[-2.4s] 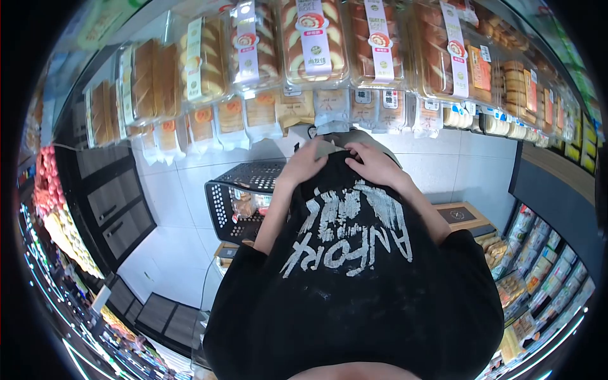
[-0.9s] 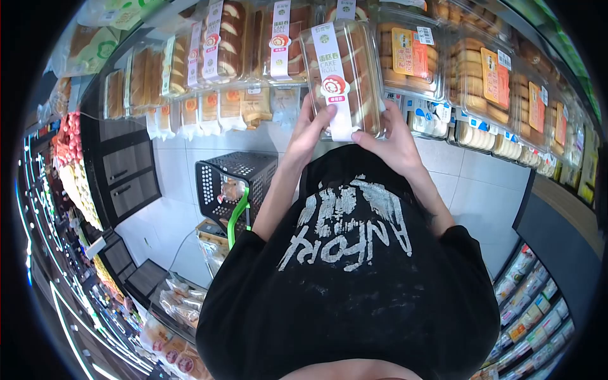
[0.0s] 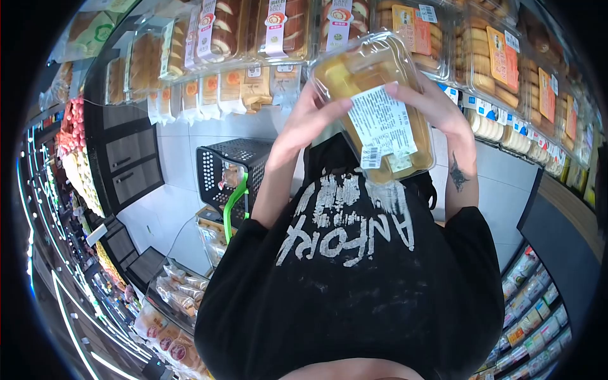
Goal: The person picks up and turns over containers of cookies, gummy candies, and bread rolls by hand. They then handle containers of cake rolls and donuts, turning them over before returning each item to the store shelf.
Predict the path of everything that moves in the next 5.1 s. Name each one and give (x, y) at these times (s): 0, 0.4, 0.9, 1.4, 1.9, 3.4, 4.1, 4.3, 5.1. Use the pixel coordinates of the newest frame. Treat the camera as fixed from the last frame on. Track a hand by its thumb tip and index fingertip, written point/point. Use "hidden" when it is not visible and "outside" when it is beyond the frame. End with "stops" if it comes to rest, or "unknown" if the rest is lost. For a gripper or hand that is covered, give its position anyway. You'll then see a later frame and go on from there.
clear box of brown cake roll with lilac label: (374, 106) (347, 85) (350, 93) (345, 94) (318, 99) (335, 27) (331, 18) (336, 11) (336, 11)
left hand: (347, 97)/(341, 66) (295, 85)/(304, 70) (309, 108)/(307, 84) (307, 100)/(300, 80) (297, 111)/(312, 88) (320, 69)/(302, 44) (316, 44)/(304, 21) (298, 75)/(285, 60) (328, 187)/(331, 187)
right hand: (390, 87)/(386, 62) (431, 95)/(412, 83) (419, 106)/(409, 84) (414, 106)/(402, 86) (407, 122)/(373, 108) (360, 100)/(370, 66) (362, 82)/(368, 47) (371, 119)/(363, 101) (398, 186)/(400, 184)

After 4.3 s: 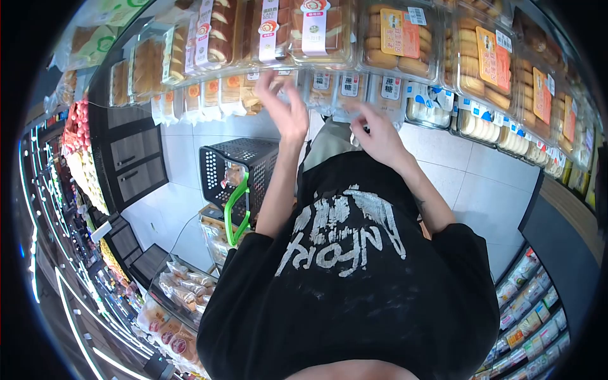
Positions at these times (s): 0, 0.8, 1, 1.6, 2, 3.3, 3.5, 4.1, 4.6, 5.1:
clear box of round cookies with orange label: (485, 62) (485, 62) (485, 62) (485, 62) (485, 62) (476, 119) (486, 121) (465, 174) (451, 99) (469, 77)
left hand: (287, 83)/(274, 69) (326, 187)/(328, 187) (337, 197)/(339, 196) (350, 186)/(351, 185) (443, 113)/(442, 107) (480, 140)/(461, 108) (487, 149)/(469, 113) (488, 174)/(485, 117) (461, 147)/(446, 112) (471, 129)/(453, 88)
right hand: (357, 123)/(350, 106) (394, 187)/(396, 184) (403, 201)/(402, 198) (425, 195)/(425, 195) (501, 158)/(492, 138) (487, 193)/(496, 139) (490, 190)/(494, 146) (505, 174)/(526, 140) (492, 147)/(488, 129) (513, 134)/(505, 119)

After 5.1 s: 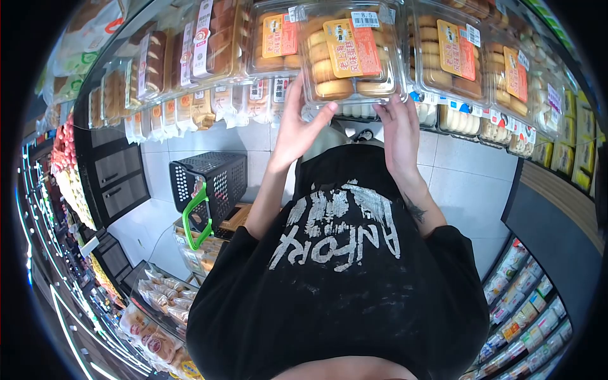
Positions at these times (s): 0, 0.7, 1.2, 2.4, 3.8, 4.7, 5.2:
clear box of round cookies with orange label: (351, 54) (362, 33) (356, 35) stops
clear box of round cookies with orange label: (448, 54) (448, 54) (448, 54) (451, 96) (425, 108) (450, 78) (443, 56)
left hand: (332, 104)/(307, 69) (332, 74)/(316, 52) (413, 111)/(430, 101) (420, 138)/(416, 139) (327, 148)/(338, 145) (413, 117)/(418, 119) (410, 114)/(413, 98)
right hand: (398, 97)/(393, 85) (420, 109)/(416, 91) (481, 122)/(472, 105) (474, 148)/(466, 127) (409, 178)/(429, 124) (484, 123)/(474, 112) (481, 107)/(472, 99)

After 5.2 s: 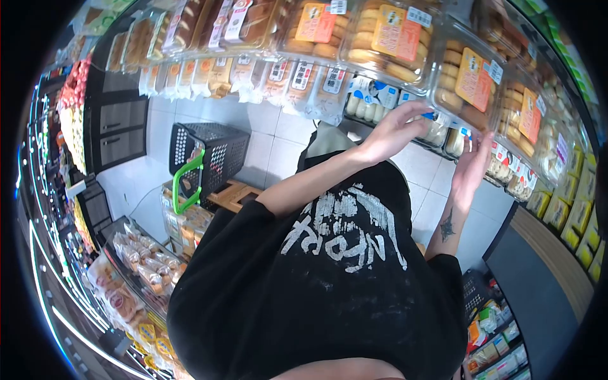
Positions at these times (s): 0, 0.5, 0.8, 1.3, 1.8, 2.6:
clear box of brown-and-cream striped cake roll: (183, 23) (183, 23) (183, 23) (183, 23) (183, 23) (159, 60)
left hand: (424, 125)/(430, 111) (313, 124)/(321, 121) (246, 88)/(255, 86) (160, 67)/(176, 60) (152, 64)/(171, 56) (158, 69)/(175, 61)
right hand: (492, 136)/(484, 128) (319, 121)/(313, 118) (239, 90)/(241, 87) (190, 54)/(189, 55) (189, 50)/(186, 51) (166, 87)/(183, 65)

